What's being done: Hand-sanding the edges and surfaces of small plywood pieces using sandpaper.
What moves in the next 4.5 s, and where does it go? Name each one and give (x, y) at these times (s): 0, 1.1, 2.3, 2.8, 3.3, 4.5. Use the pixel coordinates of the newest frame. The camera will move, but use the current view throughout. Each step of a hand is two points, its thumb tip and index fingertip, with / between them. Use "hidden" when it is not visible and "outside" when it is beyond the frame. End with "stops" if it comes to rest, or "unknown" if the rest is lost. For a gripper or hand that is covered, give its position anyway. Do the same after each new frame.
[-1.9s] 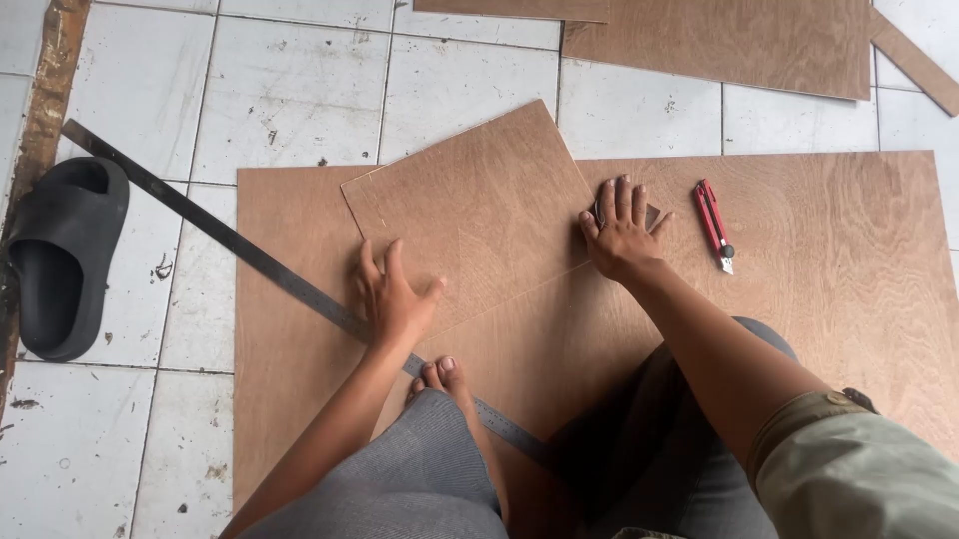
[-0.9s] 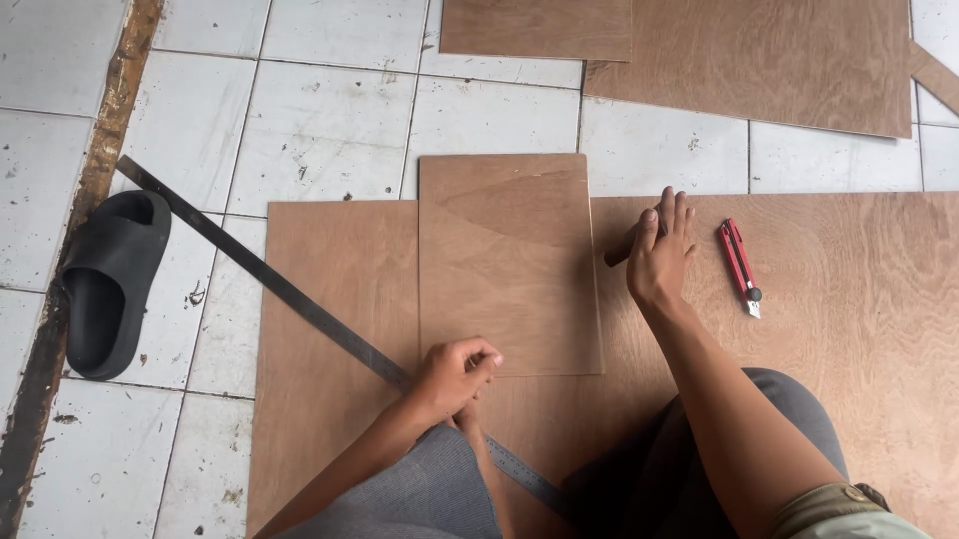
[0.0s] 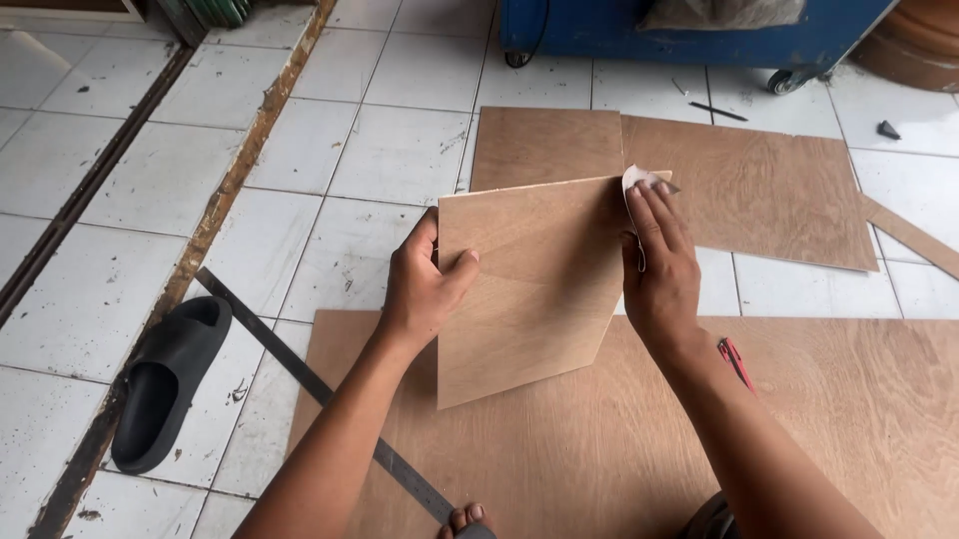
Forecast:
small reddish plywood panel: (532, 281) (533, 295) (538, 295) (530, 284) (590, 265) (538, 337)
folded piece of sandpaper: (641, 192) (633, 168) (632, 175) (703, 197) (612, 188) (480, 267)
left hand: (478, 256)/(471, 240) (530, 261)/(514, 255) (526, 262)/(508, 259) (492, 272)/(478, 271) (499, 365)/(518, 293) (474, 320)/(475, 326)
right hand: (624, 231)/(630, 188) (611, 196)/(597, 159) (607, 212)/(608, 170) (705, 214)/(700, 191) (600, 194)/(583, 168) (472, 317)/(458, 257)

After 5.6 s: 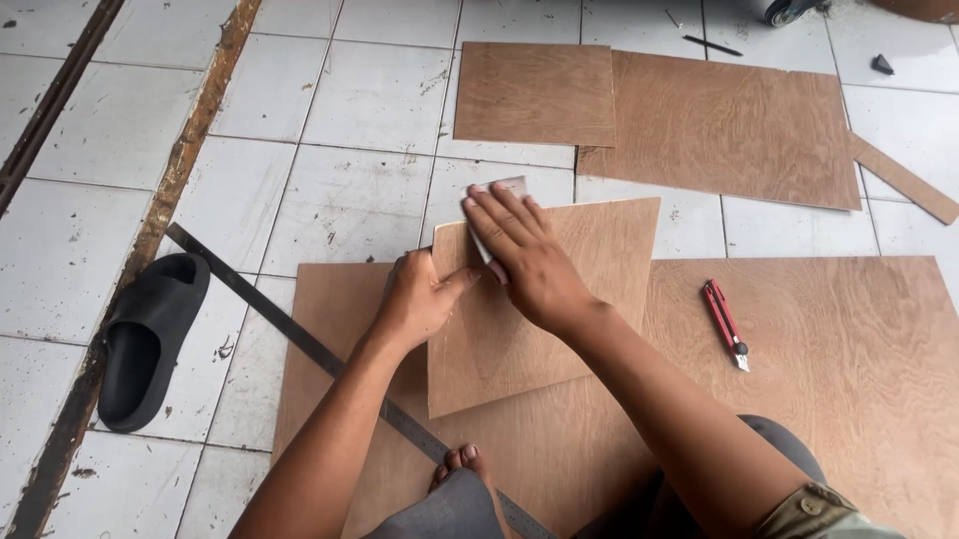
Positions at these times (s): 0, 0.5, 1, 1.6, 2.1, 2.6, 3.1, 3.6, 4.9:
small reddish plywood panel: (539, 302) (522, 305) (528, 304) (602, 210) (563, 219) (568, 208) (549, 275) (545, 271) (565, 246)
folded piece of sandpaper: (493, 214) (583, 209) (628, 195) (638, 108) (595, 106) (509, 170) (565, 150) (630, 134) (517, 238)
left hand: (473, 274)/(455, 295) (460, 274)/(438, 299) (454, 291)/(434, 313) (465, 297)/(457, 233) (495, 231)/(506, 218) (482, 229)/(491, 235) (465, 252)/(473, 243) (463, 253)/(468, 250) (485, 342)/(477, 290)
right hand: (475, 265)/(464, 199) (568, 229)/(575, 177) (614, 208)/(603, 174) (620, 105)/(612, 86) (563, 154)/(567, 93) (487, 243)/(474, 168) (546, 193)/(537, 128) (604, 170)/(607, 110) (505, 242)/(502, 224)

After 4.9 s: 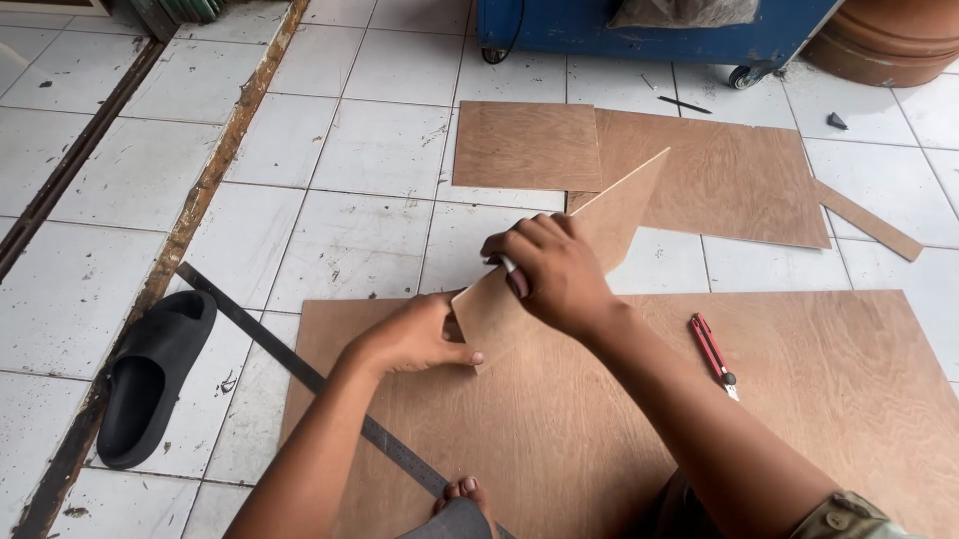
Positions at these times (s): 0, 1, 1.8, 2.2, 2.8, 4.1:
small reddish plywood panel: (551, 273) (473, 289) (464, 304) (467, 303) (466, 298) (491, 329)
folded piece of sandpaper: (506, 265) (561, 281) (478, 340) (502, 328) (473, 338) (475, 305)
left hand: (476, 365)/(468, 315) (450, 339)/(449, 303) (400, 289)/(408, 287) (395, 277)/(398, 283) (397, 272)/(415, 274) (436, 316)/(412, 294)
right hand: (495, 269)/(492, 252) (587, 312)/(549, 277) (460, 375)/(450, 339) (482, 352)/(478, 316) (461, 376)/(451, 336) (460, 330)/(460, 294)

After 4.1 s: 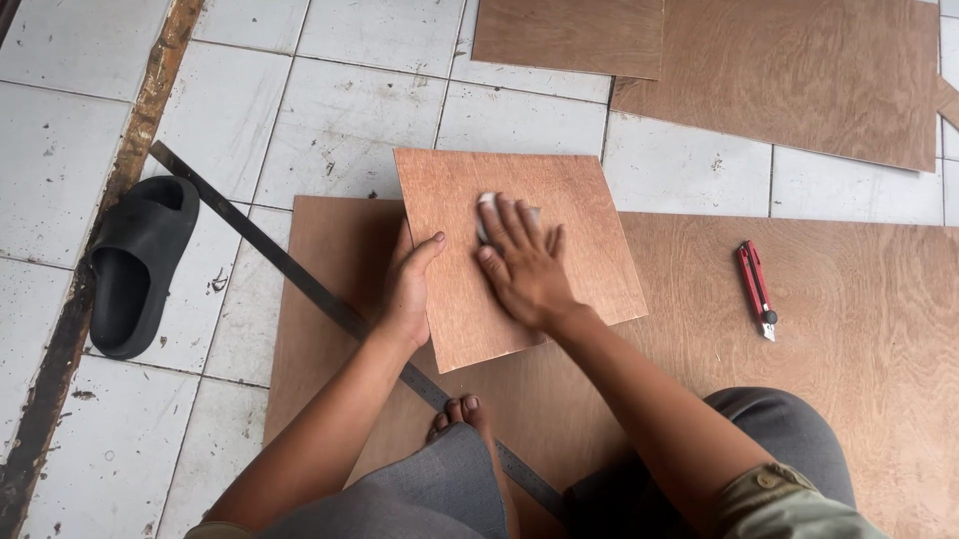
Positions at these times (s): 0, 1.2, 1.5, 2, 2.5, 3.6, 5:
small reddish plywood panel: (517, 252) (507, 264) (509, 268) (501, 264) (514, 247) (462, 222) (507, 195)
folded piece of sandpaper: (499, 219) (596, 161) (494, 158) (560, 157) (609, 187) (663, 349) (663, 349)
left hand: (451, 234)/(423, 201) (459, 268)/(429, 225) (457, 274)/(432, 227) (450, 274)/(433, 230) (457, 252)/(442, 213) (316, 227)/(339, 213) (385, 229)/(393, 223)
right hand: (479, 247)/(482, 203) (572, 167)/(590, 146) (476, 178)/(473, 143) (544, 156)/(551, 140) (589, 193)/(598, 173) (637, 285)/(686, 266) (684, 232)/(653, 232)

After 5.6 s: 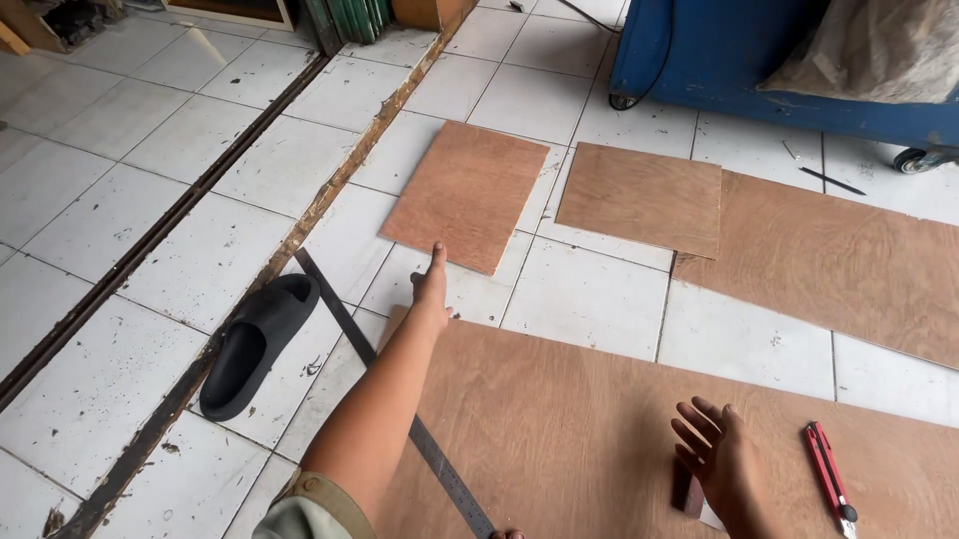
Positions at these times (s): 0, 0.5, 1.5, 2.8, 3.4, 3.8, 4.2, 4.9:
folded piece of sandpaper: (701, 499) (701, 499) (701, 499) (713, 425) (670, 379) (667, 423) (645, 322) (652, 342)
small brown plywood panel: (641, 198) (641, 198) (650, 163) (564, 379) (564, 384) (548, 369) (554, 362) (553, 351)
left hand: (436, 243)/(429, 275) (586, 356)/(603, 308) (628, 209)/(660, 196) (541, 443)/(562, 414) (588, 453)/(597, 403) (579, 446)/(607, 380) (579, 450)/(618, 385) (585, 447)/(617, 381)
right hand: (731, 407)/(691, 401) (766, 361)/(727, 356) (795, 326)/(765, 321) (689, 456)/(700, 454) (632, 391)/(650, 359) (629, 443)/(645, 402) (611, 335)/(627, 307) (620, 364)/(634, 331)

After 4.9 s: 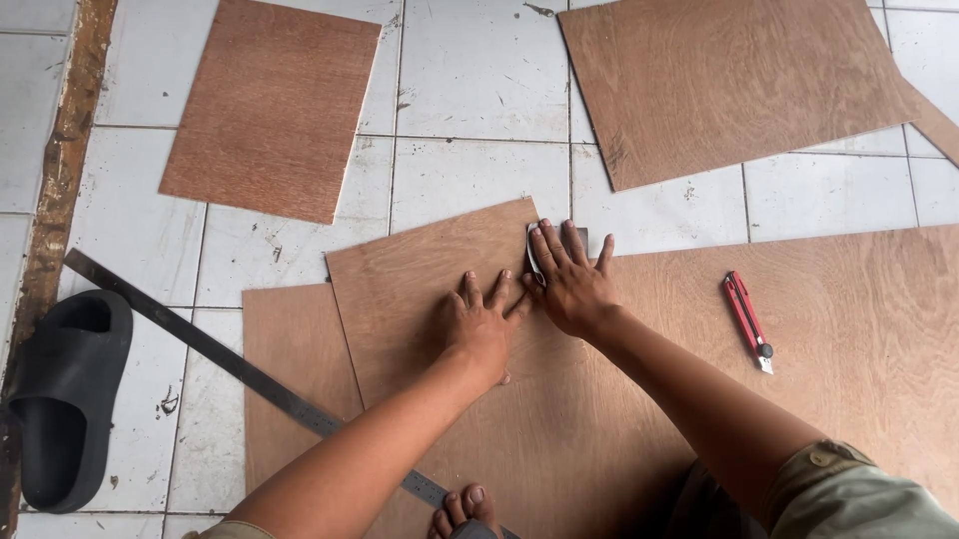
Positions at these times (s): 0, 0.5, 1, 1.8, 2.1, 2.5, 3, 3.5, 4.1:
folded piece of sandpaper: (554, 249) (551, 219) (547, 189) (577, 310) (581, 299) (594, 345) (614, 382) (607, 369) (591, 390)
right hand: (525, 279)/(535, 235) (517, 244)/(532, 203) (520, 213)/(530, 177) (555, 335)/(561, 292) (552, 320)/(564, 280) (569, 363)/(582, 321) (599, 394)/(600, 365) (584, 385)/(586, 342) (569, 415)/(568, 374)

